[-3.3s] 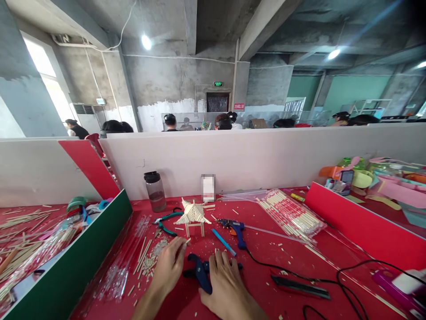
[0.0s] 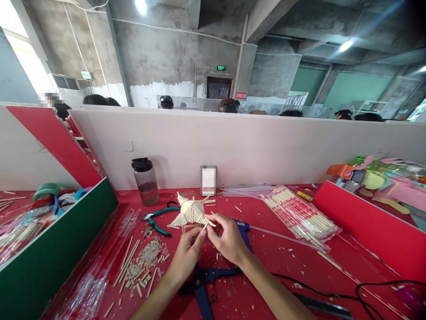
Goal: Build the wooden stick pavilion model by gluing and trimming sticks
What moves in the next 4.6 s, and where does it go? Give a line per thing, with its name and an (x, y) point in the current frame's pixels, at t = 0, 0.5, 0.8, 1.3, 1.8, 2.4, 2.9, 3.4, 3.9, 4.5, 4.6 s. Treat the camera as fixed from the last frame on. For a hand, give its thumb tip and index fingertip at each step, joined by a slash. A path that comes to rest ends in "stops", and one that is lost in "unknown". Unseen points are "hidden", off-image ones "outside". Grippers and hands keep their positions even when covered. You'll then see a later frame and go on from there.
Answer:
light blue pen: (227, 248) (227, 248) (227, 248) (227, 248) (221, 228) (220, 211) (227, 204) (220, 206) (236, 209) (227, 218) (226, 218)
right hand: (209, 227)/(203, 220) (208, 228)/(203, 219) (210, 228)/(203, 218) (223, 222)/(221, 220) (224, 237)/(223, 232) (219, 213)/(215, 217) (224, 209)/(218, 214) (219, 212)/(213, 218) (223, 212)/(223, 213) (213, 224)/(212, 222) (213, 224)/(211, 223)

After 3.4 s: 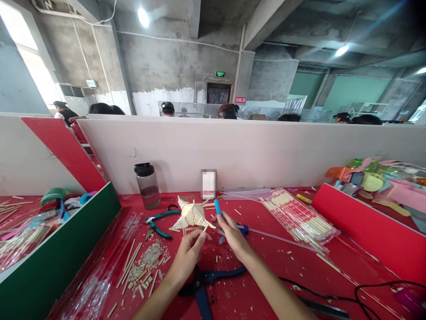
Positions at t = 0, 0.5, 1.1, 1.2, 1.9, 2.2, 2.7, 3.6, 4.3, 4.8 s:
thin wooden stick: (205, 228) (205, 229) (205, 228) (205, 229) (205, 229) (205, 228) (205, 228) hidden (202, 253) (194, 248)
light blue pen: (218, 208) (232, 211) (224, 219) (223, 219) (222, 221) (222, 220) (223, 219) (222, 244) (233, 279) (241, 269)
clear pen cap: (209, 237) (209, 237) (209, 237) (209, 237) (209, 237) (209, 237) (209, 237) (216, 248) (218, 304) (204, 302)
right hand: (218, 215)/(213, 221) (221, 215)/(221, 216) (212, 226)/(211, 224) (212, 226)/(210, 225) (212, 226)/(210, 225) (212, 226)/(210, 225) (212, 226)/(211, 225) (217, 246)/(214, 241) (208, 272)/(216, 265) (224, 259)/(213, 254)

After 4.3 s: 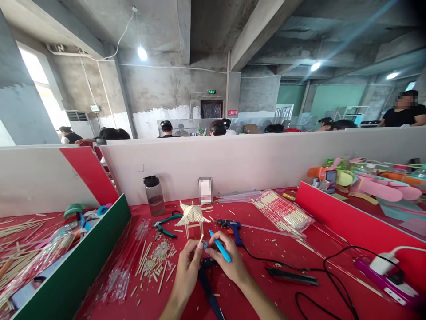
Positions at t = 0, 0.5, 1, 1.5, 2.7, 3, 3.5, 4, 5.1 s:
thin wooden stick: (201, 238) (195, 236) (199, 239) (199, 240) (203, 225) stops
light blue pen: (221, 247) (226, 242) (220, 250) (217, 250) (218, 230) (217, 230) (220, 232) stops
dark blue cutting pliers: (203, 274) (203, 274) (203, 274) (203, 274) (203, 274) (203, 274) (203, 269) (202, 269) (227, 251)
left hand: (204, 243)/(208, 250) (198, 241)/(198, 252) (202, 243)/(199, 257) (204, 244)/(206, 253) (207, 226)/(208, 233) stops
right hand: (205, 250)/(212, 247) (216, 238)/(209, 239) (211, 246)/(210, 246) (208, 253)/(205, 248) (220, 236)/(218, 235) (220, 235)/(218, 234) (203, 277)/(204, 253) (201, 284)/(205, 257) (238, 254)/(232, 247)

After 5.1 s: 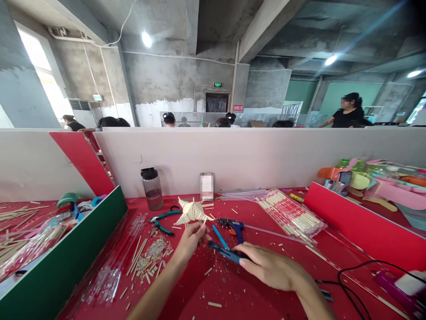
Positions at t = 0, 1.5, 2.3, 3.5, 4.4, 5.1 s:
dark blue cutting pliers: (228, 254) (223, 228) (222, 227) (221, 228) (208, 257) (204, 256)
left hand: (208, 223)/(207, 234) (210, 223)/(208, 237) (213, 228)/(211, 242) (213, 227)/(211, 242) (194, 265)/(201, 256) (186, 257)/(197, 252)
right hand: (241, 261)/(234, 251) (231, 232)/(233, 235) (230, 231)/(230, 233) (229, 233)/(228, 232) (220, 266)/(216, 259) (209, 258)/(208, 255)

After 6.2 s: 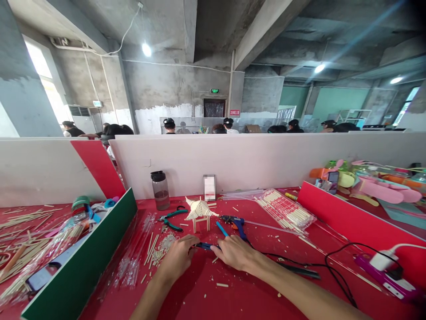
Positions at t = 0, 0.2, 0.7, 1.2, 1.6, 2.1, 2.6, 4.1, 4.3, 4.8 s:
dark blue cutting pliers: (206, 246) (204, 246) (205, 248) (202, 242) (199, 245) (215, 249) stops
left hand: (193, 247)/(203, 244) (194, 248)/(202, 244) (190, 245)/(199, 247) (193, 237)/(195, 237) (194, 239)/(194, 235) (203, 240)/(200, 237) (205, 244)/(207, 246) (205, 245)/(206, 248) (205, 246)/(207, 250) (211, 249)/(214, 252)
right hand: (212, 245)/(221, 249) (212, 248)/(221, 251) (208, 250)/(219, 249) (200, 249)/(208, 239) (195, 252)/(200, 234) (205, 239)/(203, 240) (207, 240)/(207, 244) (209, 241)/(210, 245) (209, 241)/(212, 245) (212, 242)/(216, 246)

